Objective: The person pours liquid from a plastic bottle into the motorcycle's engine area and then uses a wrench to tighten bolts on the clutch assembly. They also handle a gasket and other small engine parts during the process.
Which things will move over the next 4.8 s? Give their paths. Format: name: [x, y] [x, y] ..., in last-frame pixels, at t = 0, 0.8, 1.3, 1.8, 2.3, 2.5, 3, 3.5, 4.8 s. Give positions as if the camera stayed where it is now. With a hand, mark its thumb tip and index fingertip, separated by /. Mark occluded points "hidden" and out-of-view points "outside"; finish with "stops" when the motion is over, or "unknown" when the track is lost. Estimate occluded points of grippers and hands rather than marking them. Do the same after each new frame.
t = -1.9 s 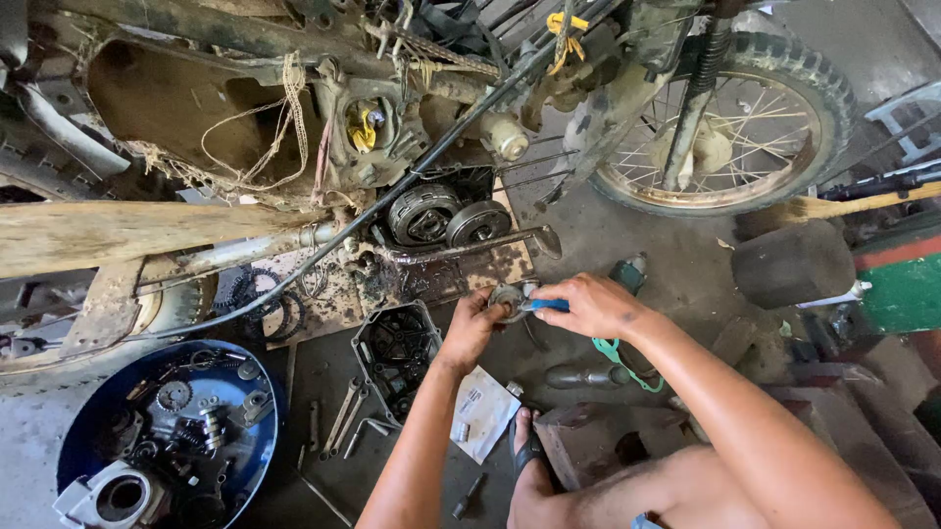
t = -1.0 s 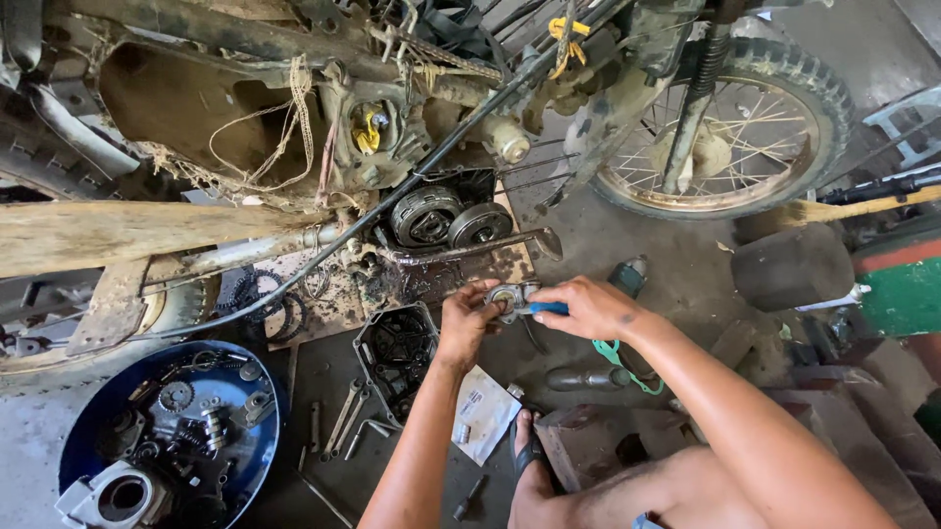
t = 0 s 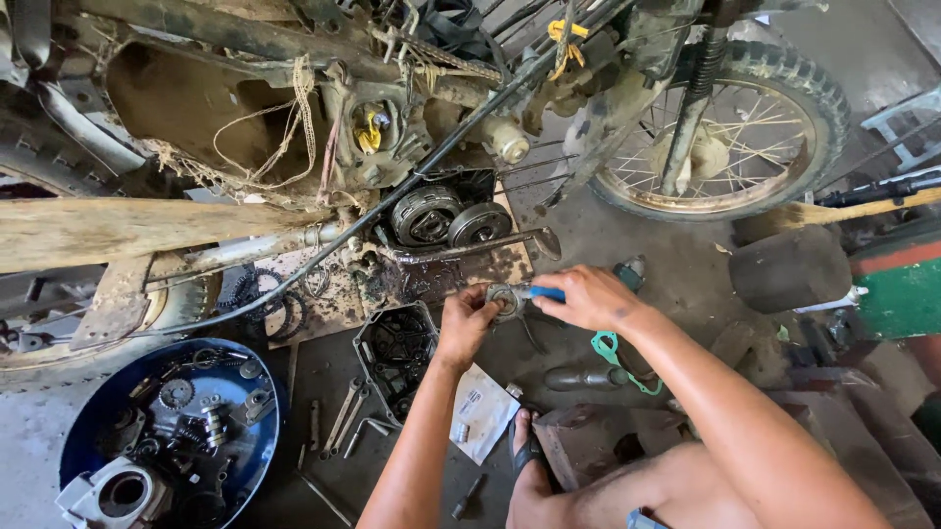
round metal cover plate: [501, 301] [501, 303] [470, 309] [438, 310] [384, 307] [404, 301] [454, 293] [454, 295] hidden
blue-handled utility knife: [543, 292] [529, 297] [509, 316] [470, 349] stops
clear plastic bottle with green cap: [584, 378] [584, 378] [584, 378] [584, 378] [546, 303] [526, 210] [667, 100] [613, 172] [613, 181]
left hand: [499, 303]/[504, 294] [499, 308]/[505, 282] [482, 311]/[477, 298] [445, 301]/[444, 297] [387, 303]/[383, 296] [415, 296]/[405, 288] [463, 303]/[454, 288] [456, 302]/[452, 287] [453, 292]/[451, 285]
right hand: [538, 303]/[539, 288] [526, 308]/[532, 291] [513, 339]/[525, 331] [571, 392]/[589, 375] [582, 368]/[592, 366] [561, 339]/[552, 353] [573, 306]/[582, 303] [539, 310]/[544, 305] [535, 322]/[544, 312]

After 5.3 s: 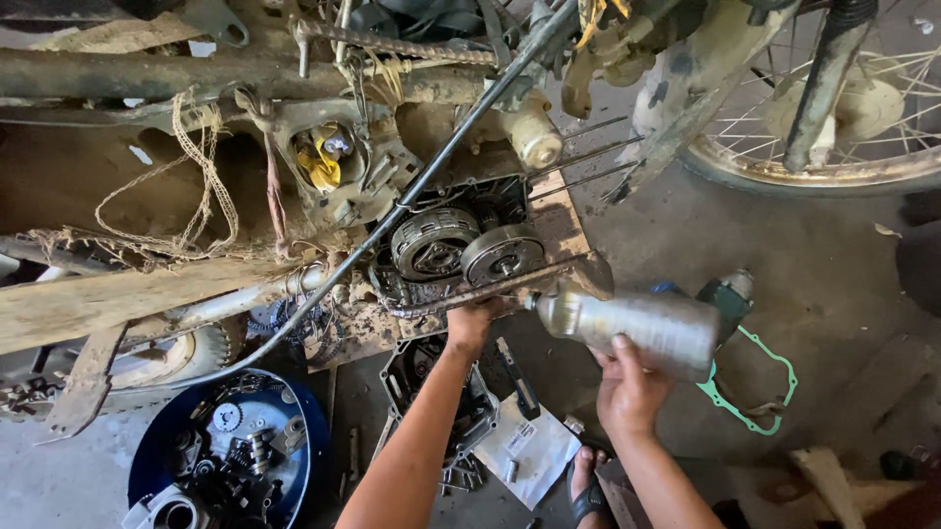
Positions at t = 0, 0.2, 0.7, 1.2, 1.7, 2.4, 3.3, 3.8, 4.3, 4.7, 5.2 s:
clear plastic bottle with green cap: [629, 328] [648, 335] [644, 345] [620, 345] [603, 349] [634, 332] [640, 337] [623, 343] [626, 355] [634, 355] [612, 354]
left hand: [503, 302]/[495, 293] [491, 290]/[490, 286] [497, 294]/[490, 293] [491, 293]/[495, 290] [474, 278]/[497, 272] [507, 309]/[503, 291] [468, 281]/[485, 270] [467, 288]/[487, 276] [481, 286]/[486, 281] [494, 290]/[502, 284] [488, 282]/[518, 278]
right hand: [618, 340]/[634, 324] [649, 347]/[647, 326] [651, 363]/[646, 341] [609, 365]/[646, 341] [590, 376]/[586, 362] [622, 353]/[652, 331] [637, 358]/[656, 332] [607, 365]/[642, 339] [611, 377]/[638, 355] [621, 371]/[640, 355] [594, 375]/[609, 355]

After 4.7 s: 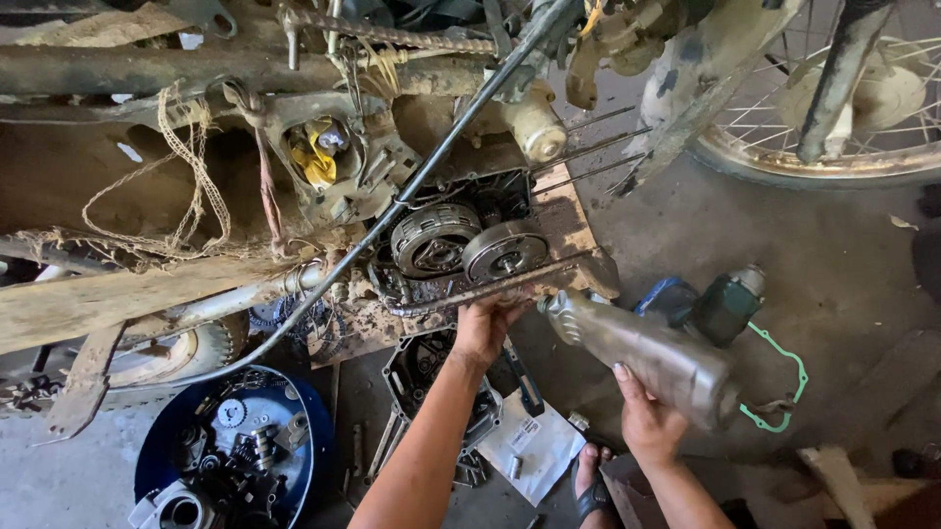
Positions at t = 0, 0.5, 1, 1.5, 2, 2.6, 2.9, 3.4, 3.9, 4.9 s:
round metal cover plate: [509, 301] [510, 298] [511, 294] [512, 295] [501, 299] [499, 305] [518, 320] [535, 388] [536, 436] [537, 441]
clear plastic bottle with green cap: [641, 354] [618, 353] [625, 349] [645, 339] [605, 368] [587, 365] stops
left hand: [498, 287]/[506, 281] [492, 279]/[522, 275] [483, 273]/[521, 267] [489, 276]/[520, 273] [515, 315]/[489, 292] [519, 315]/[504, 296] [503, 317]/[520, 308] [530, 387]/[544, 362] [463, 360]/[467, 328] [467, 377]/[469, 353]
right hand: [627, 371]/[647, 354] [600, 374]/[615, 354] [603, 367]/[629, 343] [627, 362]/[648, 347] [626, 379]/[621, 366] [607, 377]/[583, 375] [615, 385]/[595, 396] [558, 394]/[558, 377] [540, 440]/[539, 429] [529, 437]/[536, 426]

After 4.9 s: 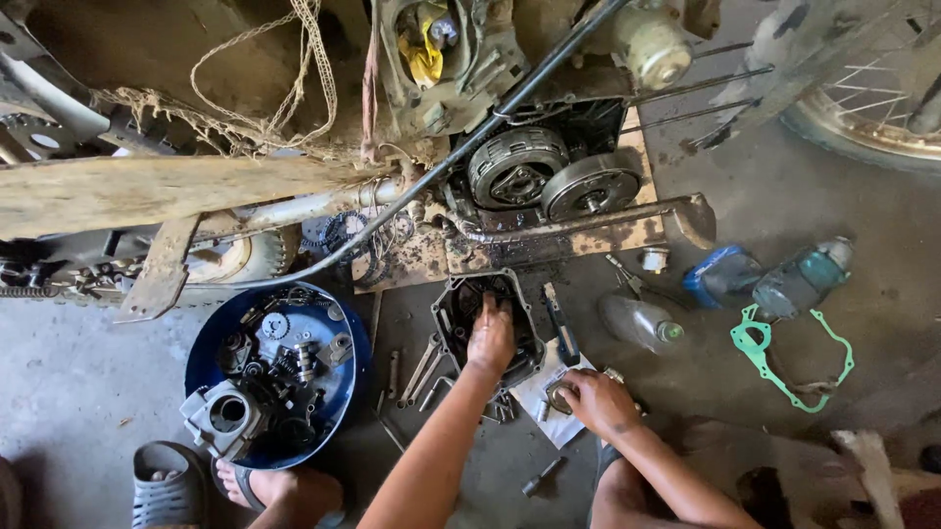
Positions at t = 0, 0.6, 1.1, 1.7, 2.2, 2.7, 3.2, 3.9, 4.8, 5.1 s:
tiny dark engine part: hidden hidden hidden [569, 322] [581, 333] [616, 333] [545, 232] hidden hidden hidden
left hand: [501, 327]/[505, 304] [480, 310]/[481, 306] [478, 315]/[481, 309] [562, 335]/[557, 326] [578, 337]/[571, 327] [512, 335]/[509, 318] [568, 350]/[583, 273] [532, 179]/[550, 139] [521, 162]/[520, 144] [523, 167]/[515, 152]
right hand: [562, 391]/[568, 382] [558, 381]/[563, 378] [559, 387]/[559, 381] [582, 335]/[580, 317] [596, 333]/[593, 329] [622, 334]/[624, 328] [541, 237]/[545, 235] [527, 229]/[527, 226] [531, 242]/[525, 245] [524, 239]/[523, 242]

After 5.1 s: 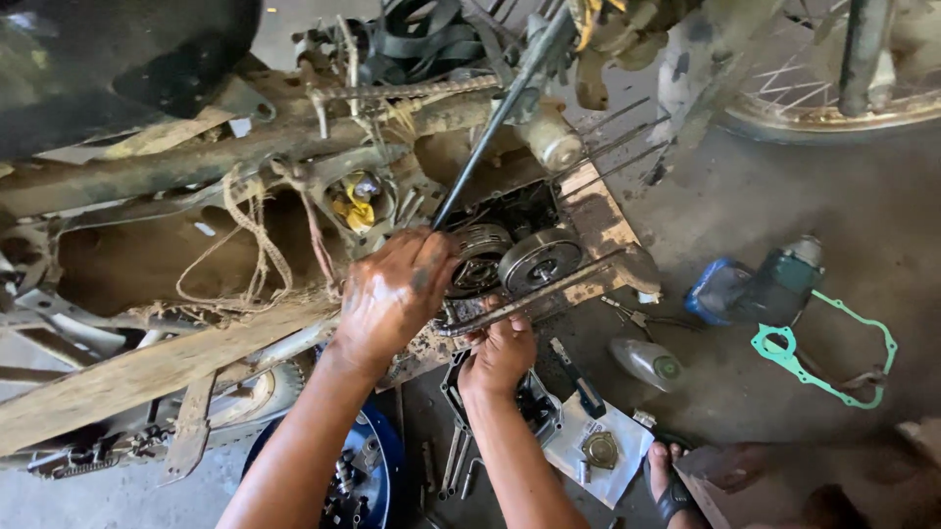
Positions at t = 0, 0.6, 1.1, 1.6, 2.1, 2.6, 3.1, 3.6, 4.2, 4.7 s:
left hand: [453, 259]/[441, 252] [462, 265]/[455, 244] [462, 276]/[463, 258] [461, 272]/[461, 236] [468, 269]/[462, 242] [479, 266]/[465, 241] [469, 269]/[480, 246] [472, 260]/[474, 244] stops
right hand: [495, 301]/[496, 303] [480, 284]/[484, 282] [477, 279]/[482, 281] [478, 274]/[478, 276] [482, 274]/[474, 288] [479, 276]/[473, 292] [484, 273]/[476, 298] [478, 270]/[477, 291] [476, 271]/[477, 294] [474, 269]/[477, 282]

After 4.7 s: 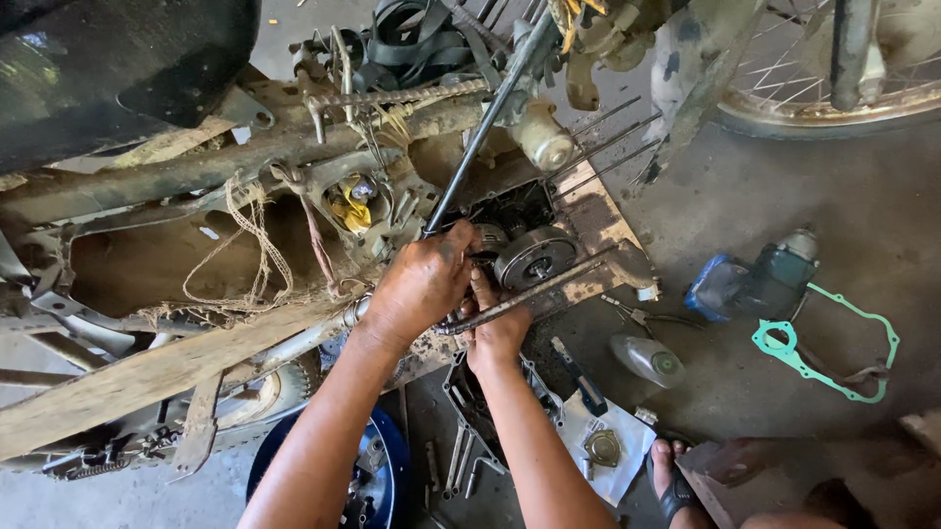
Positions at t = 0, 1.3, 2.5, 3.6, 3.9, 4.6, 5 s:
left hand: [467, 263]/[468, 243] [474, 270]/[473, 254] [455, 262]/[471, 224] [435, 427]/[443, 362] [511, 452]/[514, 392] [456, 478]/[487, 426] [344, 470]/[350, 439]
right hand: [475, 273]/[478, 286] [488, 278]/[479, 304] [568, 299]/[560, 314] outside outside outside [900, 394]/[910, 386]

